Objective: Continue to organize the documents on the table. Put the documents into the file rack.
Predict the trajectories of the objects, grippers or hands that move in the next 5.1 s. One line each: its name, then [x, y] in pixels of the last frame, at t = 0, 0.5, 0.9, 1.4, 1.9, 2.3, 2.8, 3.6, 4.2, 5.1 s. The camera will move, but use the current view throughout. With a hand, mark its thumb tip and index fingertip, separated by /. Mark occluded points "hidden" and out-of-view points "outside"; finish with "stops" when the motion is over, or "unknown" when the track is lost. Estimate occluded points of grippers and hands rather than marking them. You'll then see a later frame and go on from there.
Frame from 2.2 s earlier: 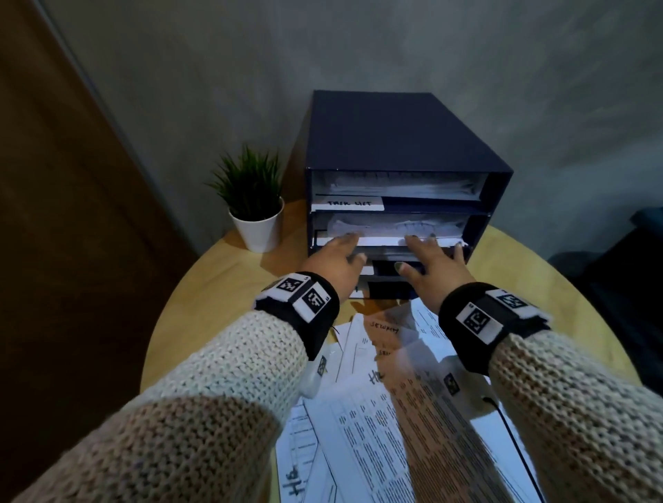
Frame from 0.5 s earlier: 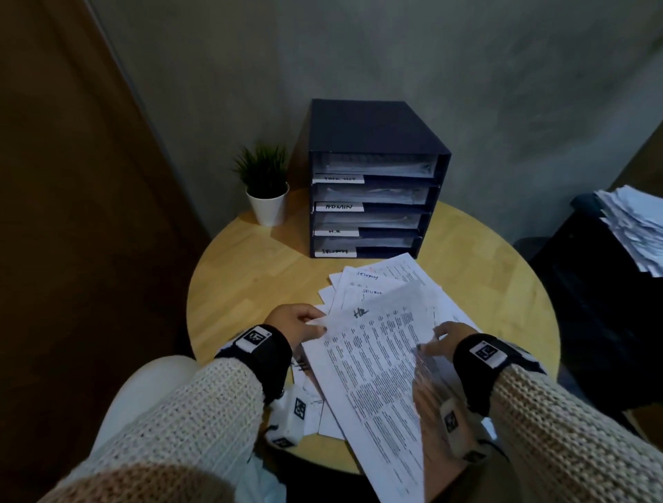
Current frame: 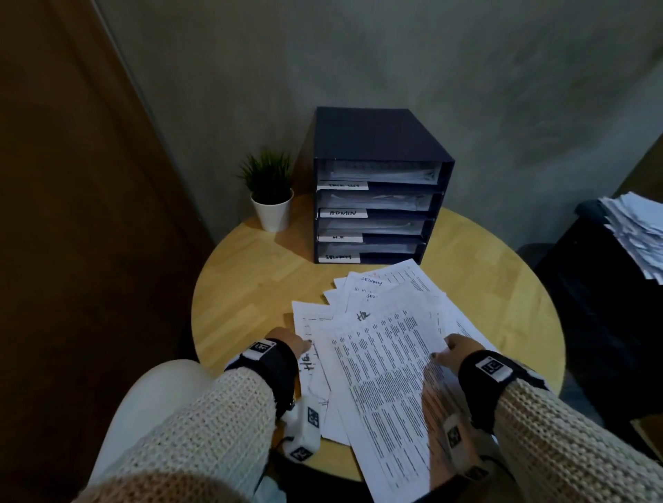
printed sheet marked HR: [392, 386] [385, 382] [398, 361] [422, 293] hidden hidden hidden hidden hidden hidden
printed sheet marked HR: [312, 355] [312, 277] [308, 215] [354, 317] [362, 354] [359, 357] [356, 374] [350, 374] [325, 350] [301, 303]
printed sheet with red marking: [410, 276] [410, 276] [410, 276] [410, 276] [410, 276] [410, 276] [406, 286] [435, 296] [387, 224] [364, 331]
left hand: [308, 338]/[294, 342] [292, 256]/[299, 261] [288, 147]/[289, 150] [356, 229]/[347, 229] [332, 285]/[330, 263] [319, 316]/[316, 301] [311, 327]/[308, 311] [302, 334]/[296, 315] [275, 317]/[267, 310] [299, 285]/[299, 289]
right hand: [432, 350]/[447, 342] [436, 355]/[445, 333] [455, 345]/[452, 337] [419, 321]/[400, 300] [413, 328]/[416, 319] [428, 320]/[426, 318] [439, 309]/[455, 323] [473, 286]/[470, 284] [458, 217]/[453, 201] [410, 324]/[409, 322]

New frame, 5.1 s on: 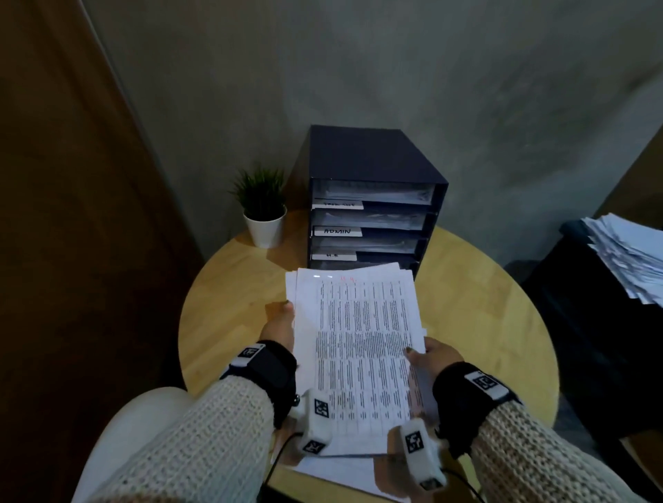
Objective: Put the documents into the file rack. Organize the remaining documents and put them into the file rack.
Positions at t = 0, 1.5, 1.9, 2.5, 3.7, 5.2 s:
printed sheet with red marking: [360, 355] [361, 273] [368, 245] stops
stack of printed sheets marked Security: [357, 472] [357, 472] [357, 472] [357, 472] [374, 394] [377, 308]
left hand: [293, 306]/[293, 310] [316, 289]/[316, 284] unknown
right hand: [406, 347]/[405, 344] [390, 297]/[396, 295] [399, 264]/[405, 257] [394, 289]/[393, 279] [430, 334]/[436, 346] [456, 284]/[440, 285]

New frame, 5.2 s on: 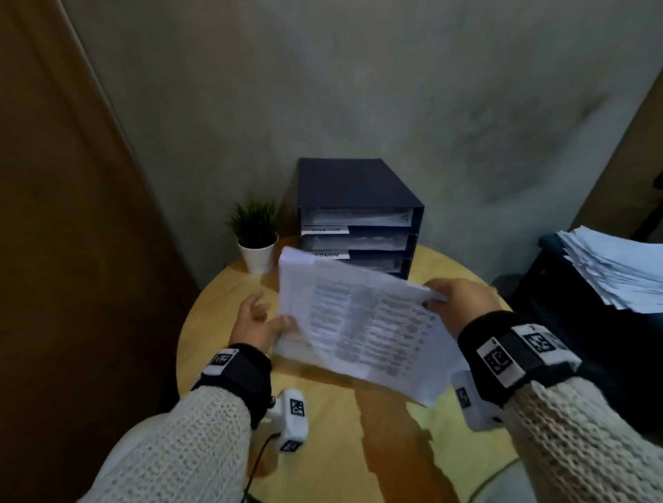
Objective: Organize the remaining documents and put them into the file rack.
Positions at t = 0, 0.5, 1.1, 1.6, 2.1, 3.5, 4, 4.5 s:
stack of printed sheets marked Security: [363, 324] [349, 355] [344, 358] [347, 332] [356, 334] [363, 321] [354, 302] [355, 289]
left hand: [291, 320]/[269, 294] [294, 348]/[291, 339] [277, 348]/[283, 347] [291, 323]/[287, 315] [300, 341]/[293, 327] [328, 330]/[328, 334] [317, 307]/[317, 306] [332, 308]/[321, 296]
right hand: [434, 297]/[420, 299] [428, 324]/[422, 310] [433, 345]/[419, 322] [423, 330]/[426, 315] [415, 338]/[421, 323] [410, 339]/[412, 349] [390, 316]/[393, 312] [374, 308]/[377, 300]

